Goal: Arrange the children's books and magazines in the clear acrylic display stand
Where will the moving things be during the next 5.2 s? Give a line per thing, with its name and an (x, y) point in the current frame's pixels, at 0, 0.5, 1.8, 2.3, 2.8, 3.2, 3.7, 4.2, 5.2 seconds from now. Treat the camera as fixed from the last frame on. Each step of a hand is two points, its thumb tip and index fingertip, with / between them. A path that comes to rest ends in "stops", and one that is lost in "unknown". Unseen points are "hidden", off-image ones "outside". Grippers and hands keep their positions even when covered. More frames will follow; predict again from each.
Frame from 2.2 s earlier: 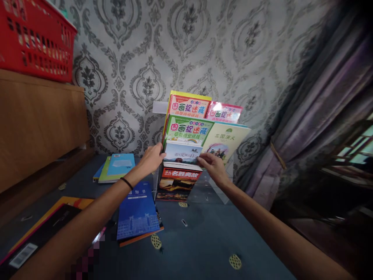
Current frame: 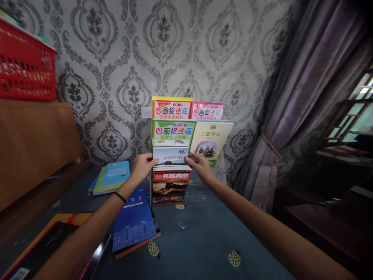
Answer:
dark blue notice booklet: (133, 221) (133, 221) (133, 221) (132, 216) (132, 218) (131, 219) (138, 228) (146, 246) (153, 255)
orange animal book with lion cover: (136, 248) (136, 248) (136, 248) (136, 248) (136, 248) (136, 248) (136, 248) (136, 248) (131, 206)
left hand: (158, 159)/(158, 160) (155, 158)/(153, 158) (147, 160)/(142, 166) (127, 205)/(124, 196) (126, 207)/(124, 193) (125, 203)/(123, 190) (123, 204)/(124, 196) (131, 220)/(126, 208) (122, 194)/(119, 195)
right hand: (185, 158)/(184, 158) (184, 161)/(182, 161) (187, 162)/(184, 159) (187, 167)/(184, 162) (162, 230)/(154, 224) (151, 248)/(145, 232) (156, 236)/(152, 224) (161, 230)/(161, 215) (167, 239)/(158, 228)

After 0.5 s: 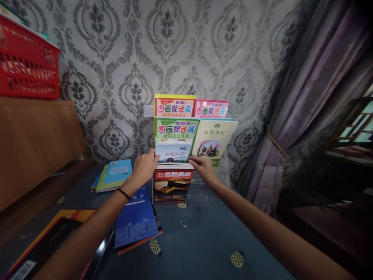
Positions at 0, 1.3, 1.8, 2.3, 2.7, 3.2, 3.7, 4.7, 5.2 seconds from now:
dark blue notice booklet: (135, 219) (135, 219) (134, 214) (135, 216) (133, 216) (140, 225) (148, 244) (155, 252) (149, 249)
orange animal book with lion cover: (139, 245) (139, 245) (139, 245) (139, 245) (139, 245) (139, 245) (139, 245) (133, 203) (109, 189)
left hand: (157, 157)/(155, 156) (149, 159)/(144, 165) (129, 202)/(126, 194) (128, 204)/(126, 191) (127, 201)/(125, 188) (126, 202)/(127, 194) (133, 217)/(128, 206) (124, 192)/(121, 193) (89, 168)/(85, 174)
right hand: (187, 160)/(184, 160) (190, 161)/(187, 158) (190, 165)/(186, 161) (164, 228)/(156, 222) (153, 245)/(147, 229) (158, 234)/(154, 222) (163, 228)/(162, 213) (169, 237)/(160, 226) (165, 237)/(157, 226)

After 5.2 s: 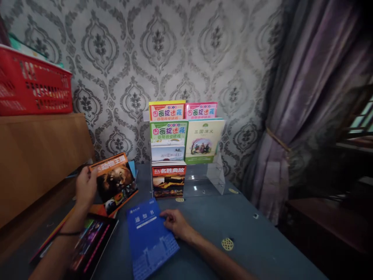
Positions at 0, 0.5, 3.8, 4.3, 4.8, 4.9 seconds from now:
dark blue notice booklet: (150, 236) (150, 216) stops
orange animal book with lion cover: (114, 183) (135, 205) (169, 224) (170, 227) (170, 211) (172, 204)
left hand: (98, 166)/(96, 171) (118, 173)/(119, 176) (151, 213)/(152, 212) (152, 214)/(152, 208) (152, 199)/(157, 197) (155, 192)/(161, 192)
right hand: (164, 225)/(157, 217) (161, 209)/(154, 200) (180, 209)/(172, 209) (179, 208)/(173, 206) (185, 202)/(184, 203) (188, 197)/(186, 197)

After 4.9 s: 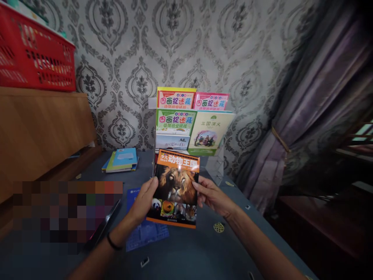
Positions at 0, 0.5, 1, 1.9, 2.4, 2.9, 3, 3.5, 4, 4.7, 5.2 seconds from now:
orange animal book with lion cover: (174, 189) (186, 195) (228, 167) (235, 127) (249, 121) (237, 120) (236, 119) (212, 116) (179, 132) (178, 137) (176, 136)
left hand: (159, 177)/(164, 178) (176, 186)/(183, 188) (163, 139)/(167, 131) (164, 141)/(166, 139) (165, 140)/(166, 140) (164, 141)/(167, 138) (164, 142)/(166, 141) (164, 144)/(167, 143) (164, 143)/(166, 143) (163, 144)/(167, 141) (163, 134)/(167, 131)
right hand: (191, 184)/(188, 184) (202, 190)/(198, 190) (249, 169)/(248, 174) (246, 131)/(243, 126) (258, 128)/(254, 124) (246, 125)/(243, 121) (244, 125)/(242, 120) (228, 114)/(221, 115) (191, 137)/(183, 137) (192, 142)/(190, 145) (187, 147)/(185, 149)

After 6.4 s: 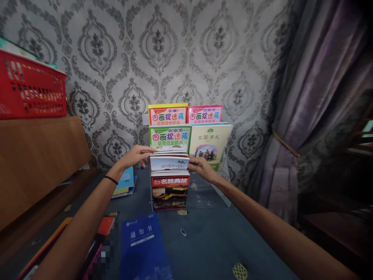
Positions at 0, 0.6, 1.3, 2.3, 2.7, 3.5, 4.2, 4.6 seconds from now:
plain grey notebook: (166, 149) (154, 140) (131, 246) (136, 252) stops
left hand: (153, 157)/(157, 153) (133, 128)/(133, 133) (127, 202)/(122, 207) (150, 154)/(152, 157) (151, 154)/(152, 155) (148, 155)/(150, 156) (153, 160)/(151, 156) (152, 160)/(154, 149)

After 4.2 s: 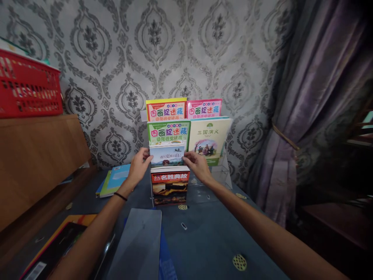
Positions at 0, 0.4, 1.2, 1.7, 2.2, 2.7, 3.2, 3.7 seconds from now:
dark blue notice booklet: (167, 261) (167, 261) (167, 261) (167, 261) (167, 261) outside outside outside
plain grey notebook: (138, 245) (138, 245) (138, 245) (138, 245) (136, 253) (140, 251) (142, 253) (149, 261)
left hand: (152, 156)/(150, 153) (151, 156)/(153, 146) (150, 160)/(153, 147) (149, 165)/(151, 148) unknown
right hand: (182, 158)/(182, 157) (183, 159)/(182, 161) (167, 202)/(160, 199) (173, 189)/(167, 182) (155, 243)/(150, 231) (161, 271)/(153, 252) (165, 276)/(157, 260) (167, 264)/(166, 236)

